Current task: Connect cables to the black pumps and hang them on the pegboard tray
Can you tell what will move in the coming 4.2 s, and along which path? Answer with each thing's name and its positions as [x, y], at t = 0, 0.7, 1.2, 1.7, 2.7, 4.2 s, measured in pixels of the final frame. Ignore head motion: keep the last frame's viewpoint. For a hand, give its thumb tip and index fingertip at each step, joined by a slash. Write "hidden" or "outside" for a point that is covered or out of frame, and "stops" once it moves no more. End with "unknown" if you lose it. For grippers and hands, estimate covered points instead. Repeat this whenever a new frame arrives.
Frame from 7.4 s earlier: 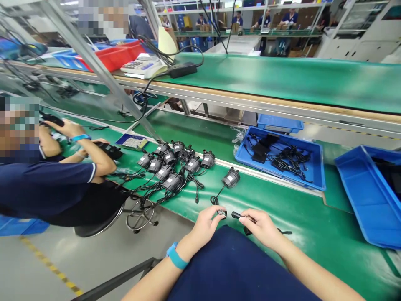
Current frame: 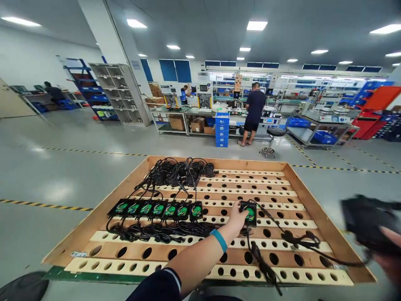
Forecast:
black controller box with green circuit board and cord: [249, 213] [215, 216] [220, 222] [215, 219] [213, 216] [209, 213]
left hand: [251, 208]/[245, 202] [222, 231]/[217, 210] [221, 232]/[219, 212] [211, 220]/[217, 210] [213, 230]/[215, 210] [207, 222]/[212, 205]

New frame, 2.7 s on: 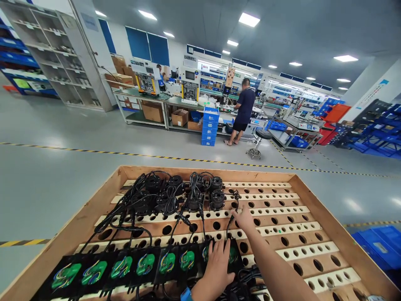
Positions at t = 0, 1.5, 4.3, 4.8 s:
left hand: [234, 277]/[229, 242] [225, 266]/[226, 238] unknown
right hand: [235, 210]/[241, 207] [270, 273]/[261, 265] unknown

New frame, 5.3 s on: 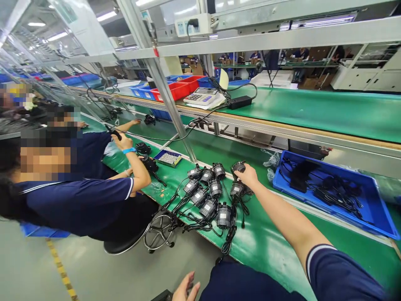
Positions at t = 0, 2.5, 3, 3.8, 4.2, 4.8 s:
black pump with cable: [239, 170] [261, 208] stops
black controller box with green circuit board and cord: hidden [382, 201] [345, 251] hidden hidden hidden
right hand: [237, 171]/[243, 167] outside/[398, 220] [352, 247]/[358, 259] [320, 267]/[313, 268] [330, 275]/[326, 288] [320, 275]/[330, 297]

